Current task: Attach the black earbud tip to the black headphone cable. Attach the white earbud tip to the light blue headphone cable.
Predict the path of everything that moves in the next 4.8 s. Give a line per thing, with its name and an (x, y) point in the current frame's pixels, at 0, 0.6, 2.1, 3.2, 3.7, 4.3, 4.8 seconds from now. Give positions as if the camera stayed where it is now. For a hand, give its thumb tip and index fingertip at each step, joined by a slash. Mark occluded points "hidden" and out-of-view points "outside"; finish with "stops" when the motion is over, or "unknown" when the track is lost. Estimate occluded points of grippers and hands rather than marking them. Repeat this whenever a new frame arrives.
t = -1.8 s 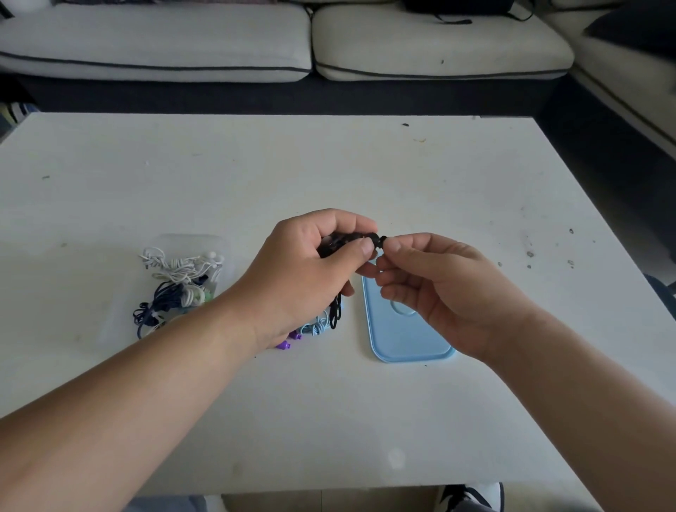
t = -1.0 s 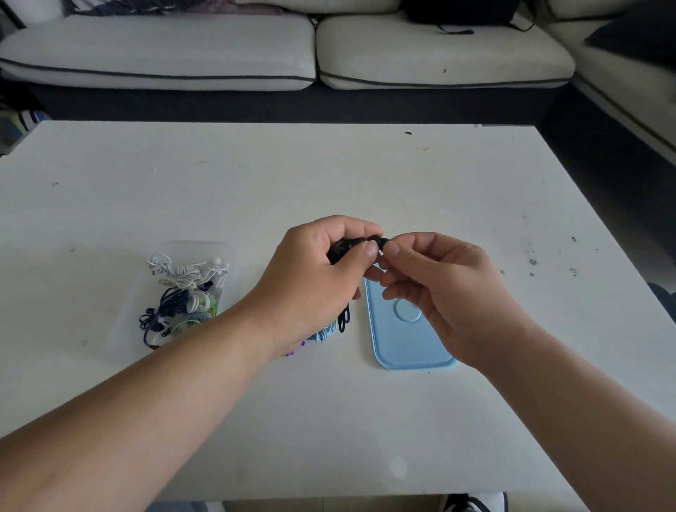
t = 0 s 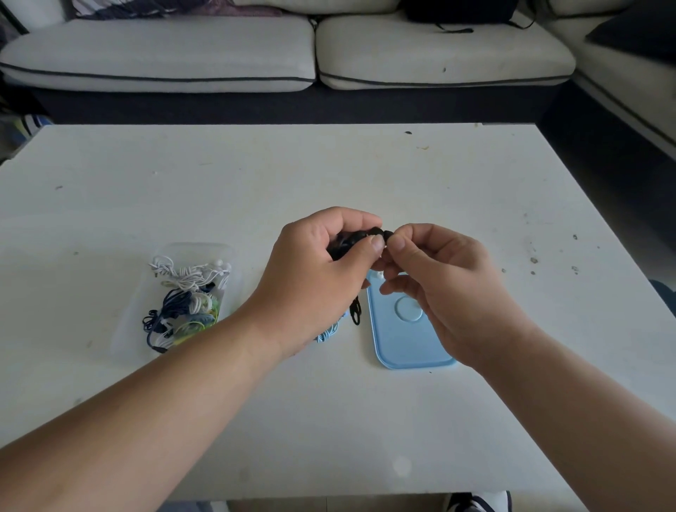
black earphones: (344, 245) (346, 245) (326, 247) (210, 267) (214, 274) stops
light blue earphones: (328, 331) (328, 331) (328, 331) (328, 331) (330, 322) (313, 288) (316, 287)
black earbud tip: (389, 235) (386, 237) (368, 240) hidden hidden hidden hidden
left hand: (371, 241)/(377, 223) (369, 241)/(377, 225) (350, 247)/(361, 230) (210, 266)/(207, 247) (306, 335)/(311, 326) (296, 275)/(328, 254) (328, 256)/(327, 265)
right hand: (393, 244)/(386, 253) (392, 245)/(385, 254) (375, 245)/(367, 252) (293, 256)/(289, 264) (352, 343)/(362, 360) (341, 315)/(343, 280) (348, 278)/(335, 259)

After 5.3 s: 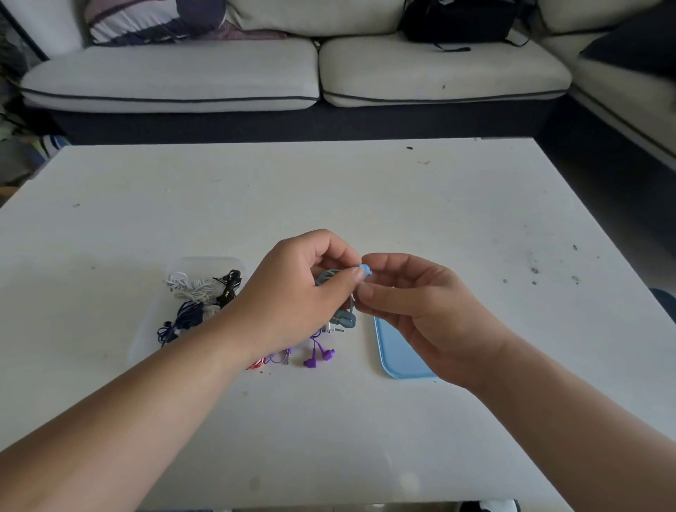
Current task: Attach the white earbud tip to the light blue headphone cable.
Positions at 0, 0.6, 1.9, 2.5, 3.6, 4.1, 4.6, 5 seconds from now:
light blue earphones: (343, 301) (374, 304) (333, 292) (324, 281) (312, 283) (313, 283) (318, 282) (320, 287)
white earbud tip: hidden hidden hidden (368, 252) (332, 225) (327, 221) (338, 223) (343, 230)
left hand: (358, 269)/(358, 270) (389, 265)/(389, 265) (339, 252)/(341, 249) (322, 241)/(329, 232) (313, 229)/(320, 222) (311, 224)/(316, 218) (320, 230)/(328, 221) (327, 237)/(339, 229)
right hand: (365, 296)/(361, 271) (395, 296)/(394, 288) (407, 282)/(395, 284) (374, 250)/(375, 244) (339, 245)/(330, 239) (337, 236)/(323, 235) (350, 229)/(340, 231) (350, 235)/(335, 241)

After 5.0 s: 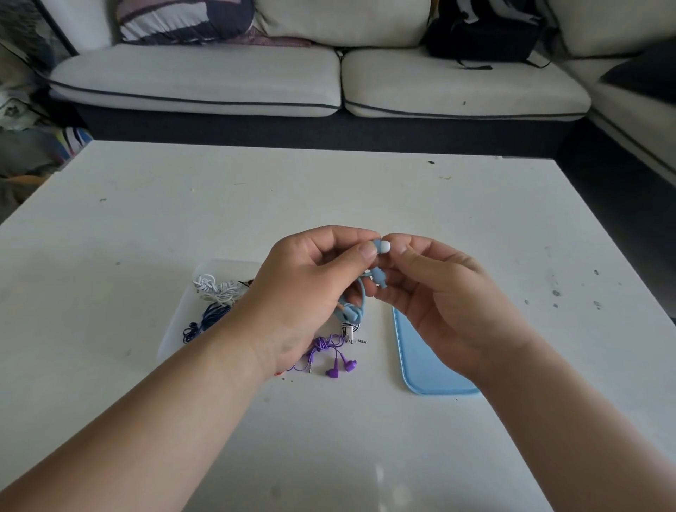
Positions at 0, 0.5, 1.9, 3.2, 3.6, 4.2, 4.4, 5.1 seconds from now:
light blue earphones: (355, 300) (355, 298) (363, 307) (335, 291) (338, 293) (340, 311) (334, 305) (177, 326)
white earbud tip: (386, 246) (384, 245) (376, 257) (363, 232) (364, 232) (373, 252) (366, 249) (213, 280)
white earbud tip: hidden hidden hidden (373, 248) (374, 251) (378, 271) (371, 265) (212, 291)
left hand: (369, 252)/(381, 245) (366, 251)/(374, 240) (371, 272)/(373, 250) (354, 247)/(357, 220) (355, 248)/(358, 222) (360, 268)/(367, 245) (354, 262)/(359, 239) (206, 290)/(206, 274)
right hand: (393, 251)/(376, 256) (395, 241)/(374, 258) (416, 294)/(412, 306) (386, 256)/(371, 250) (389, 260)/(370, 253) (384, 277)/(366, 276) (385, 270)/(361, 268) (251, 295)/(252, 310)

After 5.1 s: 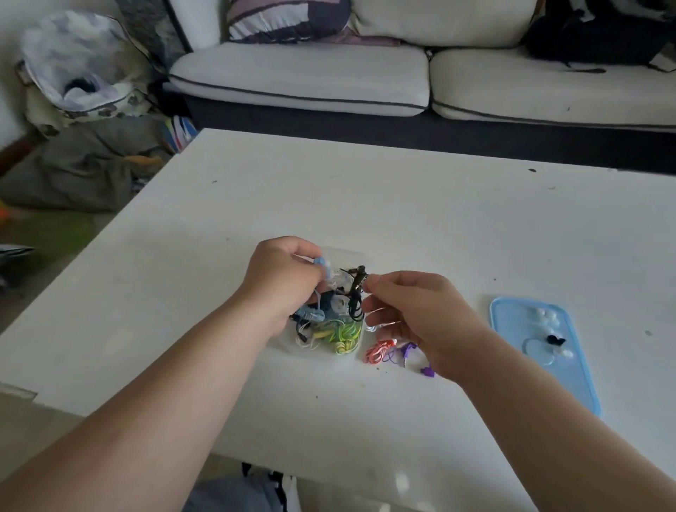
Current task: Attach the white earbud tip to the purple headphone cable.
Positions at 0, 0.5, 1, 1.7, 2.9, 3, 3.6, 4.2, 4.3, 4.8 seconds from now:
light blue earphones: (312, 301) (307, 312) (302, 324) stops
purple earphones: (411, 357) (411, 357) (431, 364) (422, 330) (468, 317) (466, 315) (468, 313) (473, 321) (477, 325) (501, 334)
left hand: (319, 273)/(321, 258) (323, 309)/(340, 302) (438, 348)/(444, 341) (463, 309)/(487, 316) (502, 282)/(506, 291) (502, 285)/(501, 290) (499, 276)/(501, 281) (515, 282)/(522, 280) (519, 284)/(527, 281) (551, 297)/(559, 292)
right hand: (369, 282)/(365, 297) (370, 290)/(367, 301) (481, 362)/(472, 370) (500, 348)/(482, 309) (519, 301)/(502, 295) (522, 297)/(511, 295) (531, 289)/(508, 283) (523, 301)/(512, 296) (524, 304)/(515, 299) (568, 325)/(566, 319)

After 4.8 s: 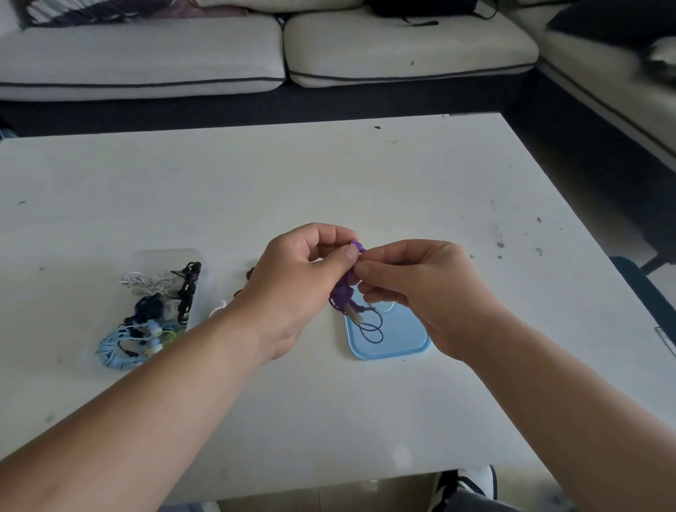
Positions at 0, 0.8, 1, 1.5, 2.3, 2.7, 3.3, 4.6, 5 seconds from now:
purple earphones: (345, 293) (346, 309) (341, 308) (326, 295) (321, 289) (324, 288) (325, 289) (319, 287) (317, 290)
white earbud tip: hidden hidden hidden (360, 250) (353, 241) (352, 240) stops
left hand: (349, 251)/(355, 244) (355, 271)/(365, 266) (352, 269)/(359, 265) (334, 245)/(344, 238) (333, 241)/(340, 229) (332, 239)/(336, 227) (327, 237)/(332, 229) (328, 236)/(336, 227) (327, 241)/(338, 233)
right hand: (361, 274)/(360, 269) (417, 295)/(407, 306) (425, 297)/(418, 311) (361, 254)/(364, 254) (356, 248)/(344, 248) (354, 247)/(339, 247) (344, 241)/(337, 238) (348, 241)/(333, 244) (345, 244)/(333, 248)

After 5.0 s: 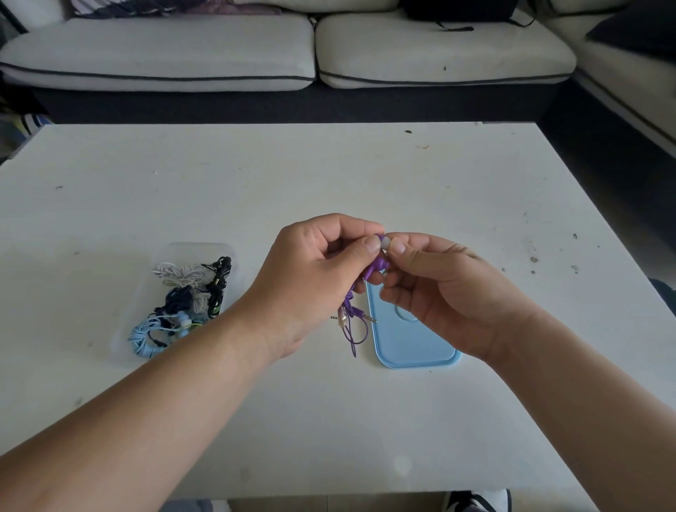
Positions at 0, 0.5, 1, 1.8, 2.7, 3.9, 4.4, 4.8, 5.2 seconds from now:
purple earphones: (354, 295) (355, 292) (358, 295) (359, 297) (363, 293) (372, 299) (365, 292) (353, 286) (354, 286)
white earbud tip: (386, 242) (388, 237) (385, 233) (387, 236) (379, 232) (385, 252) (375, 243) (367, 236) (371, 233)
left hand: (368, 245)/(379, 238) (370, 239)/(377, 231) (371, 240)/(376, 232) (369, 243)/(375, 235) (362, 236)/(367, 228) (380, 266)/(377, 250) (373, 262)/(368, 240) (365, 256)/(354, 227) (363, 254)/(358, 226)
right hand: (389, 250)/(374, 253) (396, 246)/(380, 247) (394, 238)/(374, 241) (388, 243)/(377, 258) (396, 238)/(387, 243) (437, 302)/(431, 310) (400, 271)/(400, 276) (386, 250)/(372, 255) (388, 253)/(379, 257)

